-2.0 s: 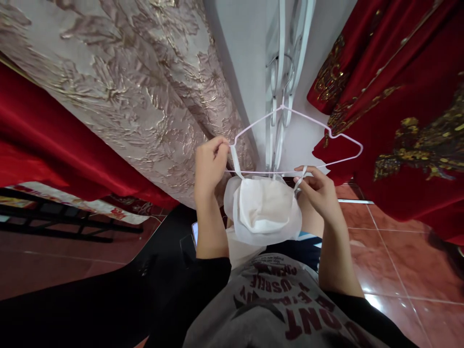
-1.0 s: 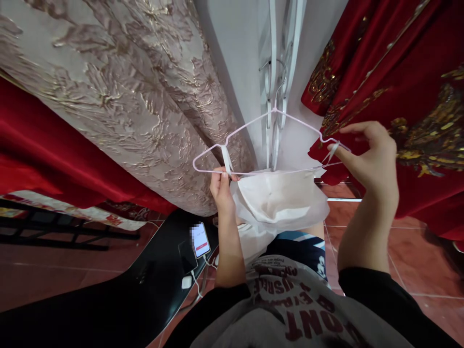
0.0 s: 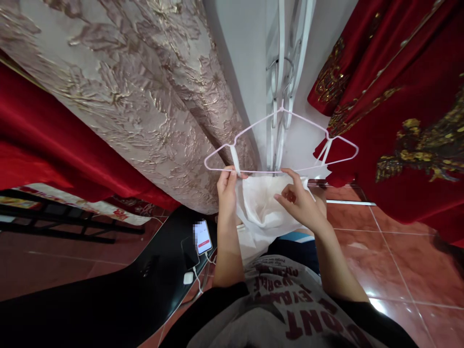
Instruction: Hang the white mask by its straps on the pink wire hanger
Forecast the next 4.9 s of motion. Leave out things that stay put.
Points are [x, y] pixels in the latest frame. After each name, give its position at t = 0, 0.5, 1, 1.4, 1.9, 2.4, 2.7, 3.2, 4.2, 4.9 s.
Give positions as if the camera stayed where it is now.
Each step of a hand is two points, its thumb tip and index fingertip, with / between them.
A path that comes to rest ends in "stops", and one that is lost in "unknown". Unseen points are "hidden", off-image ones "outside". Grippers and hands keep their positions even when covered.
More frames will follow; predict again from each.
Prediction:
white mask with straps: [270, 204] [278, 204] [275, 202] [274, 202] [273, 203] [286, 205] [268, 208] [255, 207] [272, 204] [272, 208]
left hand: [235, 169]/[239, 172] [185, 162]/[202, 155] [235, 166]/[238, 173] [234, 166]/[237, 173] [233, 166]/[236, 173] [237, 167]/[239, 173] [238, 169]/[241, 174] [201, 165]/[195, 161] [229, 162]/[232, 169] [228, 163]/[230, 171]
right hand: [276, 195]/[279, 170] [277, 195]/[282, 171] [291, 186]/[296, 166] [319, 158]/[317, 158] [317, 151]/[317, 145] [356, 167]/[351, 167] [294, 176]/[295, 170] [303, 172]/[302, 175] [315, 187]/[335, 164] [320, 173]/[336, 139]

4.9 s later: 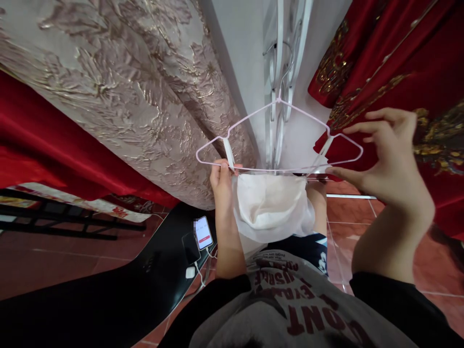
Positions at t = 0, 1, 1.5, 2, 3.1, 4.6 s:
pink wire hanger: [279, 139] [278, 139] [269, 138] [269, 137] [272, 139] [282, 139]
white mask with straps: [271, 205] [264, 203] [265, 201] [271, 201] [270, 200] [256, 203]
left hand: [225, 159]/[228, 167] [189, 155]/[199, 147] [222, 159]/[228, 165] [224, 159]/[229, 166] [224, 160]/[230, 167] [205, 163]/[196, 158]
right hand: [321, 168]/[338, 132] [279, 186]/[284, 169] [282, 187]/[285, 167] [310, 157]/[308, 154] [313, 164]/[322, 135] [303, 161]/[302, 171]

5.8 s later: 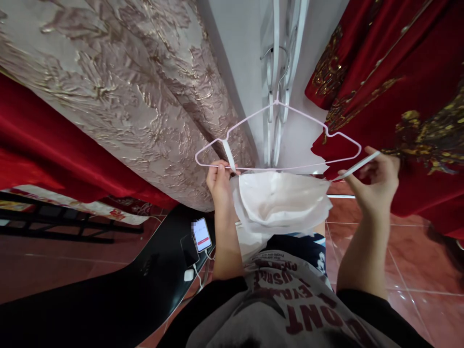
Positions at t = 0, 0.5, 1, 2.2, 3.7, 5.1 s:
white mask with straps: [281, 201] [276, 200] [274, 199] [261, 199] [283, 198] [265, 207]
left hand: [223, 163]/[226, 169] [225, 161]/[225, 167] [227, 164]/[230, 169] [212, 165]/[201, 151] [218, 162]/[225, 170] [246, 169]/[237, 147]
right hand: [338, 170]/[357, 151] [316, 167]/[328, 140] [295, 166]/[296, 145] [276, 187]/[280, 170] [364, 152]/[364, 149] [291, 173]/[298, 168]

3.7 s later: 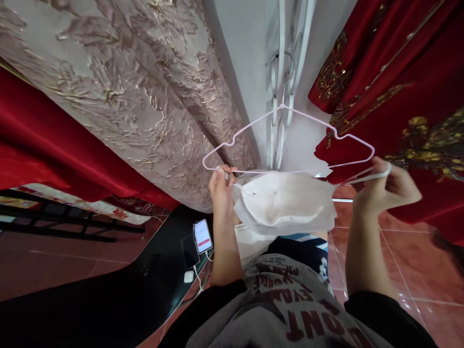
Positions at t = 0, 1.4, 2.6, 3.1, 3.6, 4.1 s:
white mask with straps: [285, 201] [267, 210] [288, 202] [270, 207] [272, 199] [278, 211]
left hand: [221, 164]/[228, 172] [248, 171]/[239, 149] [213, 156]/[222, 168] [217, 158]/[225, 169] [238, 169]/[241, 171] [252, 179]/[248, 168]
right hand: [368, 157]/[368, 153] [293, 176]/[301, 171] [338, 178]/[369, 150] [334, 155]/[341, 144] [279, 185]/[283, 169] [282, 185]/[287, 171]

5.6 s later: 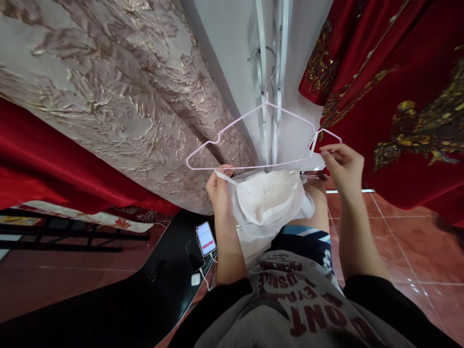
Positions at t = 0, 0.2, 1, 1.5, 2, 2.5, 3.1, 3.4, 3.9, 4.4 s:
pink wire hanger: [265, 138] [265, 136] [263, 138] [264, 139] [272, 137] [282, 137] [280, 139] [276, 139] [268, 138] [265, 140]
white mask with straps: [268, 200] [269, 199] [268, 199] [277, 193] [266, 206] [257, 207] [262, 204] [261, 203] [259, 204] [274, 194]
left hand: [220, 167]/[230, 169] [227, 166]/[230, 168] [224, 165]/[228, 169] [223, 165]/[227, 170] [230, 169]/[235, 170] [228, 163]/[219, 153] [211, 161]/[209, 158] [227, 165]/[226, 161] [221, 165]/[217, 167] [218, 166]/[214, 167]
right hand: [322, 153]/[320, 151] [306, 153]/[307, 155] [305, 154]/[303, 154] [339, 138]/[352, 122] [289, 166]/[288, 166] [297, 163]/[305, 170] [293, 172]/[299, 177] [286, 172]/[293, 177] [313, 170]/[313, 162] [344, 151]/[346, 137]

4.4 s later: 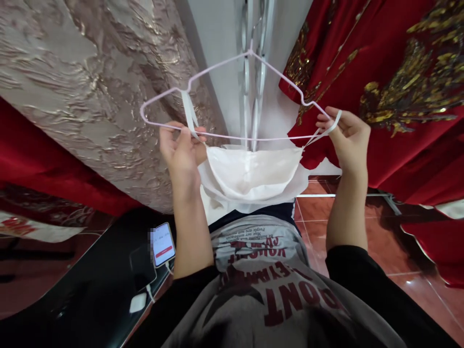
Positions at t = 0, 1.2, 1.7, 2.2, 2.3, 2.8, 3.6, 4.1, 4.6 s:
pink wire hanger: [246, 101] [255, 104] [256, 104] [243, 101] [243, 101] [242, 101] [264, 104] stops
white mask with straps: [253, 175] [248, 181] [244, 180] [254, 184] [253, 183] [260, 181] [235, 186] [247, 192] [245, 187]
left hand: [186, 122]/[180, 128] [216, 143]/[215, 143] [139, 93]/[146, 89] [198, 115]/[205, 130] [200, 115]/[205, 130] [202, 119]/[205, 129] [163, 132]/[156, 125] [186, 105]/[193, 113] [200, 126]/[187, 126]
right hand: [324, 120]/[325, 111] [257, 152]/[253, 145] [257, 153]/[253, 142] [289, 134]/[294, 118] [293, 131]/[296, 122] [329, 123]/[331, 108] [288, 130]/[284, 122] [286, 134]/[281, 125] [280, 135]/[275, 124]

